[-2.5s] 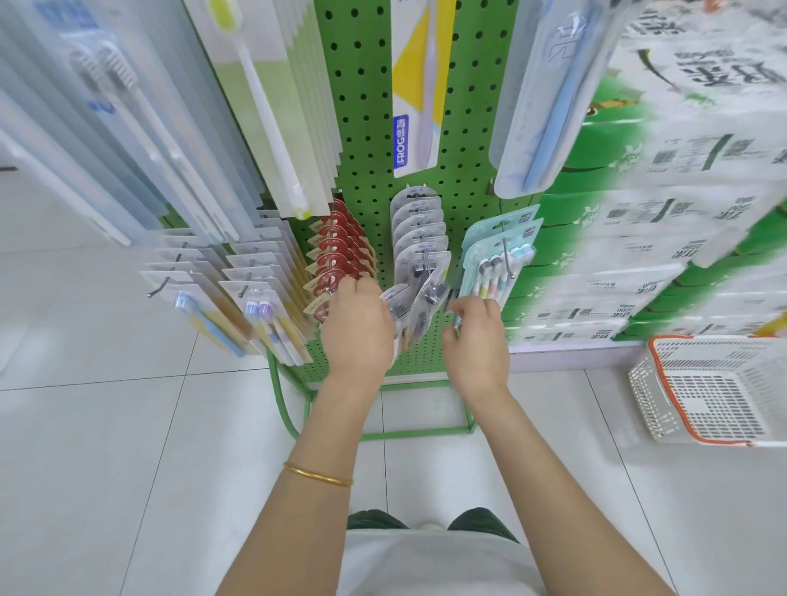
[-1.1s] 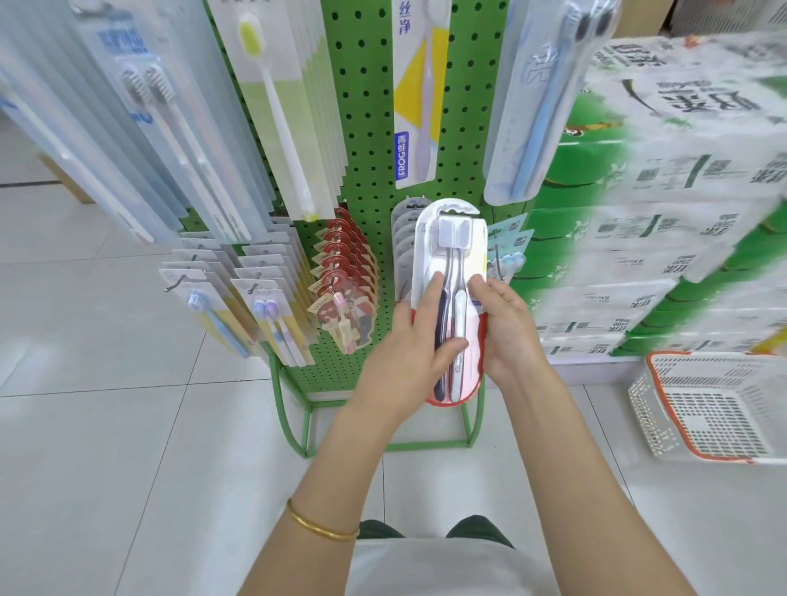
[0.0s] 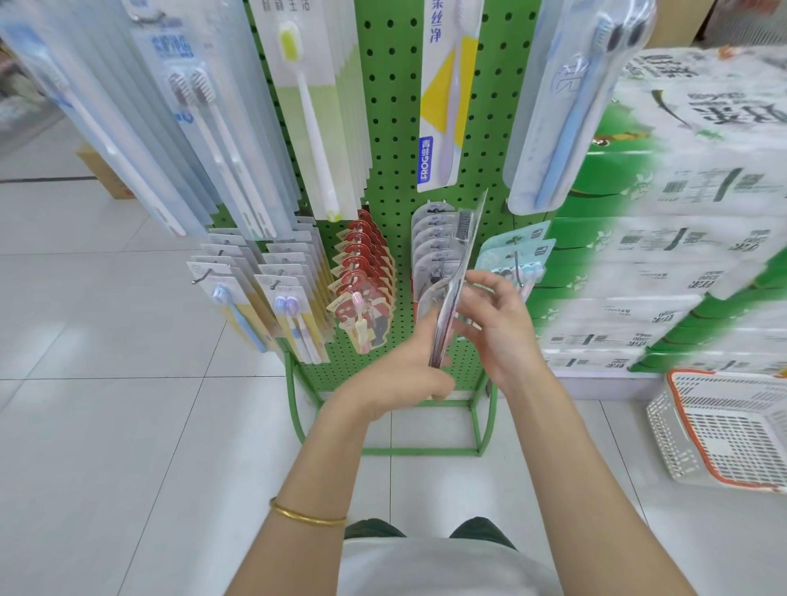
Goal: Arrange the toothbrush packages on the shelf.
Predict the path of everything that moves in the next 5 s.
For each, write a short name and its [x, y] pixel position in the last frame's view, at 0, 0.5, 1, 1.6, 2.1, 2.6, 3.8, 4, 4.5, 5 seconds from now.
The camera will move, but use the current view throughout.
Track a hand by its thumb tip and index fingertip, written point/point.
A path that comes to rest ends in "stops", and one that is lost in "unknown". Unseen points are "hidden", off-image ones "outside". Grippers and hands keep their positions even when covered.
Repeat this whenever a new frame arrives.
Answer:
red and white Colgate toothbrush twin pack: [455, 285] [453, 306] [446, 335] [467, 353] [449, 332] [442, 318] [441, 302] stops
red and white Colgate toothbrush twin pack: hidden hidden hidden hidden hidden hidden hidden hidden [410, 280] [392, 321]
left hand: [446, 388]/[463, 297] [459, 316]/[465, 303] [412, 258]/[419, 264] [416, 284]/[418, 266] [404, 292]/[409, 275] [402, 294]/[409, 278] [428, 253]/[425, 257] [424, 252]/[422, 254] [387, 270]/[386, 268] [365, 269]/[368, 278]
right hand: [459, 288]/[464, 277] [472, 304]/[469, 286] [465, 328]/[457, 325] [454, 359]/[447, 337] [416, 341]/[465, 333] [413, 332]/[468, 316] [461, 326]/[476, 297] [457, 320]/[472, 293] [453, 314]/[462, 290] [441, 303]/[443, 285]

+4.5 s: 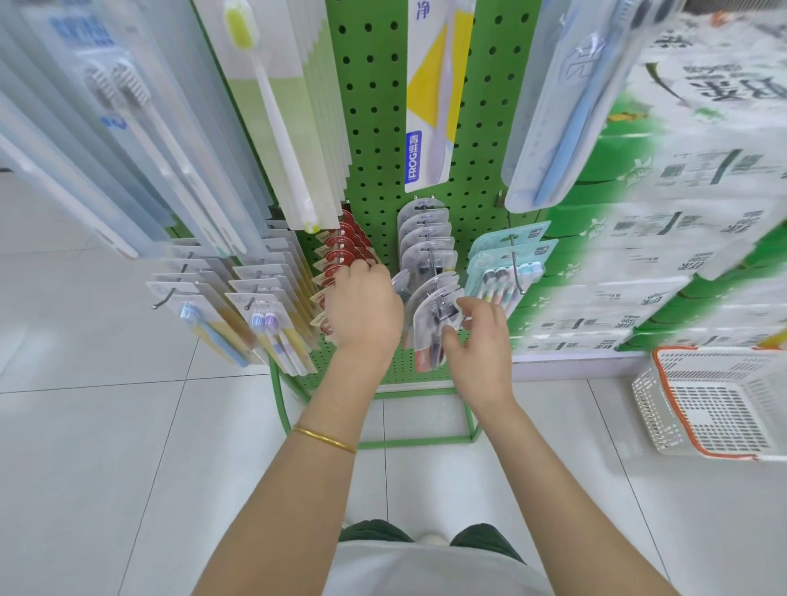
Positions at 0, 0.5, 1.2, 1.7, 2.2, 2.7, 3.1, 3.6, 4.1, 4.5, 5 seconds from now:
red and white Colgate toothbrush twin pack: [401, 292] [386, 346] [442, 341] [460, 302] [463, 294] [454, 299] [443, 325] [431, 351] [425, 391] [452, 364] [442, 340]
left hand: [376, 283]/[375, 280] [352, 289]/[355, 299] [433, 271]/[378, 234] [487, 394]/[441, 290] [474, 399]/[439, 291] [459, 381]/[473, 341] [435, 311]/[435, 310] [394, 267]/[397, 266] [408, 304]/[415, 288] [401, 310]/[402, 296] [400, 305]/[401, 293]
right hand: [450, 328]/[458, 300] [438, 319]/[439, 297] [457, 311]/[446, 318] [484, 283]/[479, 294] [483, 281]/[463, 277] [466, 295]/[470, 285] [465, 314]/[463, 297] [454, 349]/[446, 330] [428, 397]/[403, 359] [422, 371]/[466, 342] [407, 351]/[465, 335]

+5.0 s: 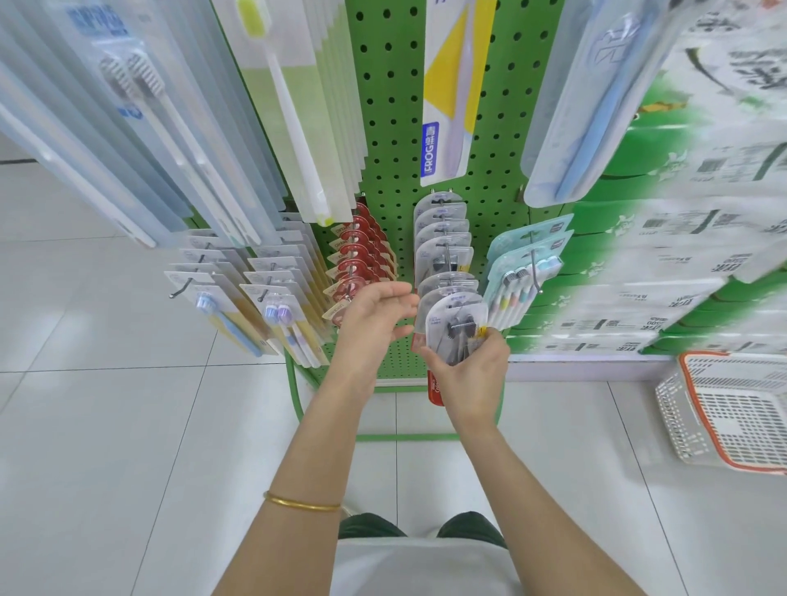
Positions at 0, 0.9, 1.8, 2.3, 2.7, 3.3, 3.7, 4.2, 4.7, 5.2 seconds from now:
red and white Colgate toothbrush twin pack: [454, 337] [447, 314] stops
red and white Colgate toothbrush twin pack: hidden hidden hidden [414, 266] [399, 285] [384, 308] [418, 338] [459, 313] [492, 287] [464, 293]
left hand: [411, 301]/[413, 288] [406, 295]/[414, 279] [429, 240]/[425, 240] [395, 249]/[394, 252] [374, 265]/[369, 268] [330, 223]/[338, 232] [377, 233]/[351, 216] [499, 348]/[447, 277] [496, 400]/[461, 278] [469, 363]/[469, 340]
right hand: [418, 347]/[478, 333] [417, 329]/[474, 313] [468, 324]/[478, 295] [463, 321]/[474, 290] [455, 317]/[462, 287] [416, 295]/[405, 276] [431, 305]/[425, 325] [481, 279]/[485, 308] [516, 260]/[493, 259] [484, 294]/[490, 261]

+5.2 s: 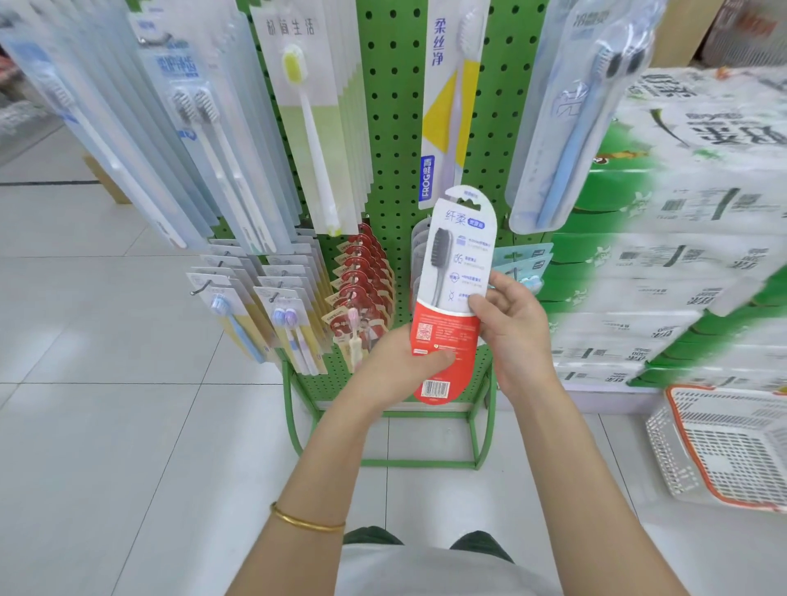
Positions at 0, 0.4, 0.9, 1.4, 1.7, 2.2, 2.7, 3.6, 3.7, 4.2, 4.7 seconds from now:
red and white Colgate toothbrush twin pack: [451, 295] [418, 349] [404, 381] [447, 360] [445, 348] [442, 332] [438, 327] [433, 322] [433, 322] [433, 322] hidden
red and white Colgate toothbrush twin pack: hidden hidden hidden hidden hidden hidden hidden hidden hidden [400, 254] [373, 291]
left hand: [454, 355]/[456, 336] [383, 261]/[385, 262] [379, 291]/[394, 291] [403, 300]/[412, 289] [397, 300]/[407, 291] [397, 294]/[409, 284] [406, 257]/[413, 265] [403, 244]/[405, 246] [395, 248]/[397, 250] [384, 248]/[379, 254] [349, 238]/[355, 245]
right hand: [469, 296]/[474, 268] [436, 343]/[431, 321] [408, 375]/[389, 352] [416, 369]/[462, 340] [413, 361]/[469, 340] [407, 347]/[465, 331] [409, 344]/[467, 322] [439, 327]/[462, 300] [439, 325]/[461, 298] [435, 324]/[459, 297] [402, 300]/[422, 282]

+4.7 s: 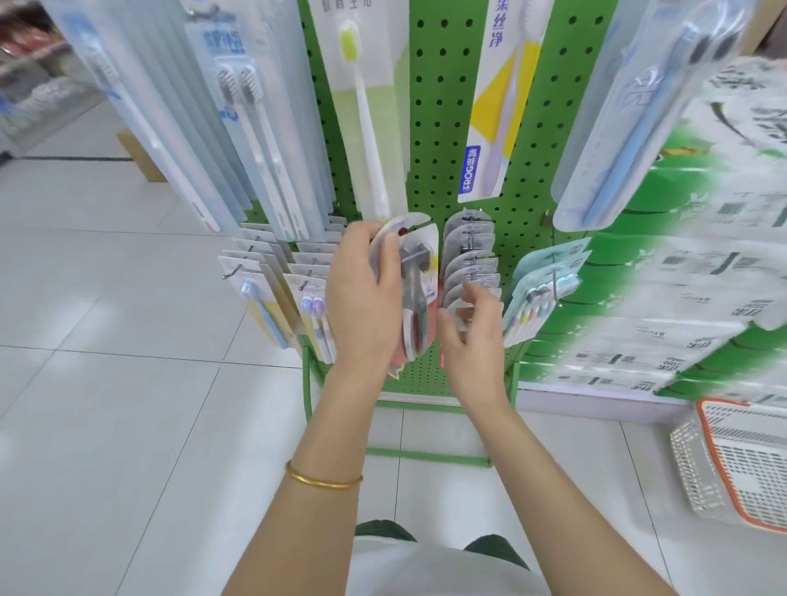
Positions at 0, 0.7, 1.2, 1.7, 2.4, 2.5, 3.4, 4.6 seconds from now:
red and white Colgate toothbrush twin pack: [411, 289] [438, 329] [467, 307] [484, 294] [472, 293] [471, 303] [451, 371] [473, 342]
left hand: [389, 231]/[395, 239] [425, 253]/[379, 222] [484, 345]/[449, 269] [489, 400]/[462, 280] [467, 378]/[473, 353] [468, 360]/[474, 344] [436, 284]/[441, 290] [439, 296]/[442, 288]
right hand: [438, 299]/[459, 281] [462, 307]/[448, 334] [492, 291]/[482, 298] [508, 282]/[490, 283] [487, 306]/[486, 290] [491, 312]/[488, 297] [475, 367]/[429, 346] [434, 360]/[496, 345]

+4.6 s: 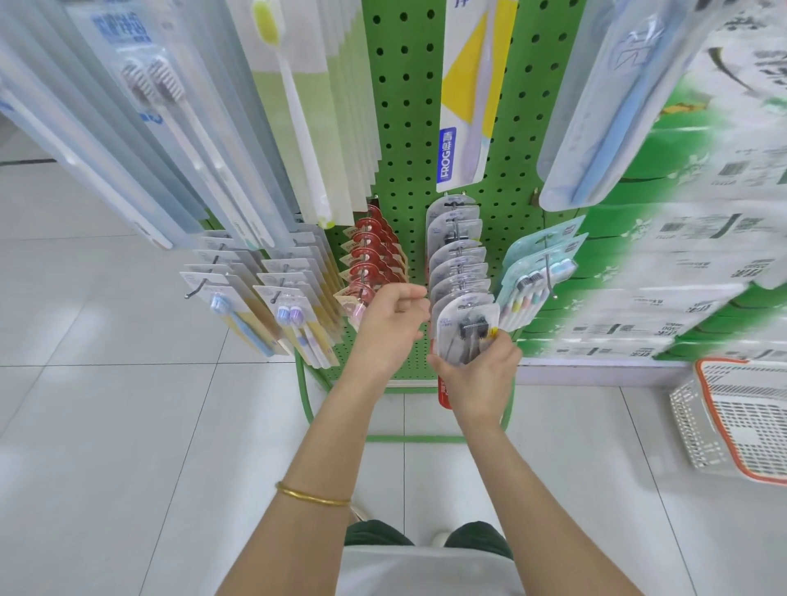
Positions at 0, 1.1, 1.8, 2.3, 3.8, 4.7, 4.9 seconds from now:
red and white Colgate toothbrush twin pack: [465, 338] [460, 323] [454, 320] [454, 320] hidden hidden hidden
red and white Colgate toothbrush twin pack: hidden hidden hidden [422, 236] [465, 329] [511, 324] [498, 327]
left hand: [423, 298]/[426, 289] [426, 234]/[442, 224] [435, 205]/[433, 211] [398, 230]/[396, 226] [475, 293]/[416, 236] [488, 435]/[491, 317] [463, 435]/[485, 341]
right hand: [425, 360]/[490, 339] [431, 343]/[495, 322] [465, 335]/[487, 303] [458, 327]/[477, 293] [482, 307]/[476, 325] [544, 292]/[490, 283] [505, 312]/[505, 310]

